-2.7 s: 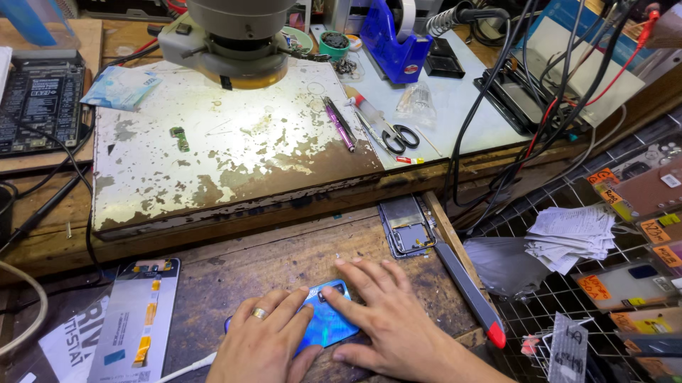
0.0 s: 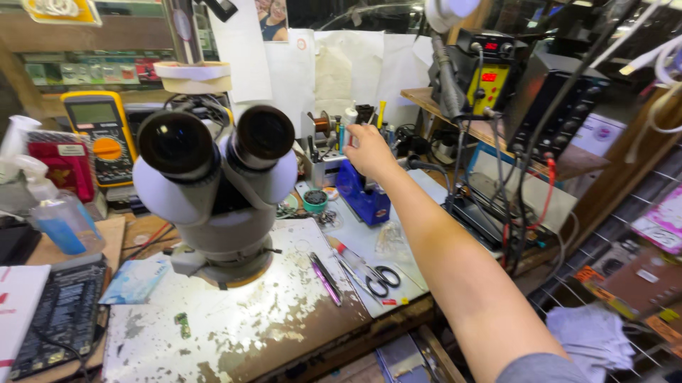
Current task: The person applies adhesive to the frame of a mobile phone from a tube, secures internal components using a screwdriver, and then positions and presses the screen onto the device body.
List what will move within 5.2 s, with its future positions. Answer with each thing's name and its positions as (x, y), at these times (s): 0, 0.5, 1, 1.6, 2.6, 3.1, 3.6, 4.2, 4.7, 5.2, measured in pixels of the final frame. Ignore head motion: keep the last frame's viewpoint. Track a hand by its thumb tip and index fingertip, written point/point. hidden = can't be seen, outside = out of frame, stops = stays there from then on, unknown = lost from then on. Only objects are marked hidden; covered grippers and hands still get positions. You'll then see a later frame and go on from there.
red and white glue tube: (350, 126) (362, 103) (475, 230) outside outside outside outside outside outside outside
purple screwdriver: (325, 280) (325, 280) (325, 280) (325, 280) (325, 280) (325, 280) (325, 280) (325, 280) (321, 274) (308, 336)
right hand: (344, 148)/(348, 128) (343, 121)/(355, 100) (457, 227)/(439, 207) outside outside outside outside outside (326, 285)/(326, 286) (313, 340)/(303, 324)

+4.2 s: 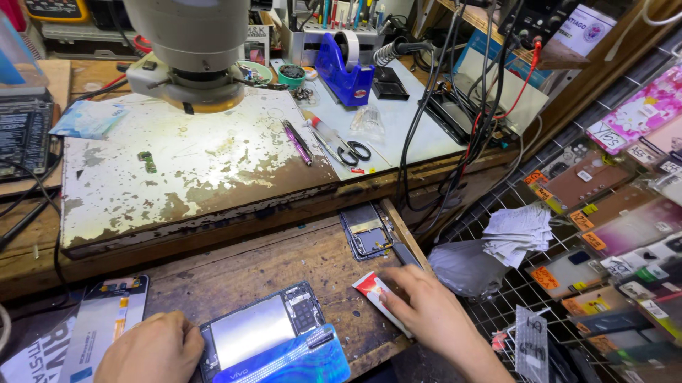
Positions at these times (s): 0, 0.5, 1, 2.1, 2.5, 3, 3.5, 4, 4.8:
purple screwdriver: (297, 143) (288, 133) (272, 173) (339, 271) stops
opened phone body: (261, 329) (261, 329) (270, 325) (278, 340) stops
left hand: (194, 328)/(179, 337) (188, 330)/(175, 340) outside/(211, 349) outside/(214, 374) outside/(213, 375) stops
right hand: (385, 296)/(386, 268) (291, 142)/(291, 145) (276, 174)/(267, 161) (320, 284)/(314, 279) stops

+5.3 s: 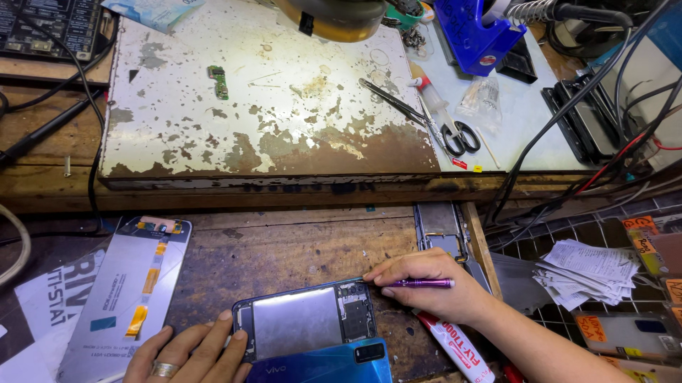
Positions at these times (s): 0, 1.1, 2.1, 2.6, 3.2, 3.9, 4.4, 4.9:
purple screwdriver: (413, 283) (411, 277) (409, 254) (296, 306) (297, 312) (297, 314) (288, 312) (285, 317)
opened phone body: (304, 320) (302, 322) (303, 325) (296, 336) (296, 336) (297, 336) (294, 337) (292, 338)
right hand: (388, 296)/(380, 287) (384, 293)/(375, 281) (360, 263)/(348, 253) (262, 327)/(261, 314) (264, 326)/(255, 317) (262, 330)/(255, 321) (257, 329)/(248, 320) (248, 335)/(239, 325)

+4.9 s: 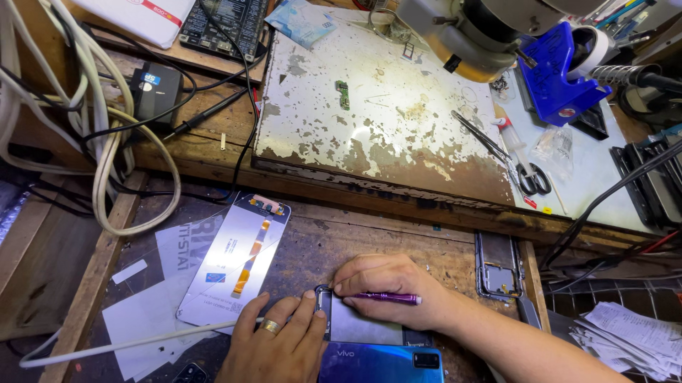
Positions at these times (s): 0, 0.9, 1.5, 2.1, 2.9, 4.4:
purple screwdriver: (384, 297) (389, 296) (390, 291) (385, 294) (388, 273) (383, 294)
left hand: (324, 343)/(318, 312) (324, 345)/(319, 313) (324, 345)/(320, 312) (325, 344)/(320, 312) (328, 296)/(327, 294) (317, 312)/(312, 318)
right hand: (349, 305)/(343, 295) (354, 303)/(351, 295) (353, 302)/(350, 294) (351, 303)/(348, 295) (359, 284)/(352, 273) (351, 302)/(347, 293)

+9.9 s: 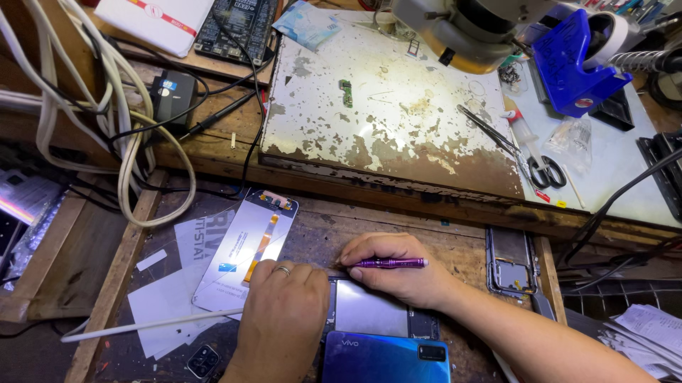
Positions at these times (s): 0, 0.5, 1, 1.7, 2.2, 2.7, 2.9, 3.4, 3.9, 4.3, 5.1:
purple screwdriver: (386, 263) (386, 262) (385, 272) (387, 263) (385, 271) (380, 281) (377, 282) (380, 286) (380, 294) (380, 297) (382, 289)
left hand: (320, 295)/(318, 293) (318, 286)/(317, 282) (308, 283)/(302, 285) (324, 289)/(321, 287) (294, 287)/(295, 288) (316, 296)/(310, 300) (313, 297)/(312, 301) (316, 297)/(310, 304) (315, 299)/(312, 305) (316, 300)/(313, 307) (322, 301)/(314, 300)
right hand: (353, 276)/(346, 267) (355, 275)/(348, 267) (355, 288)/(348, 281) (356, 275)/(349, 267) (354, 286)/(347, 279) (350, 292)/(342, 283) (350, 297)/(337, 286) (353, 296)/(342, 288) (351, 304)/(339, 296) (351, 305)/(337, 297) (349, 306)/(343, 298)

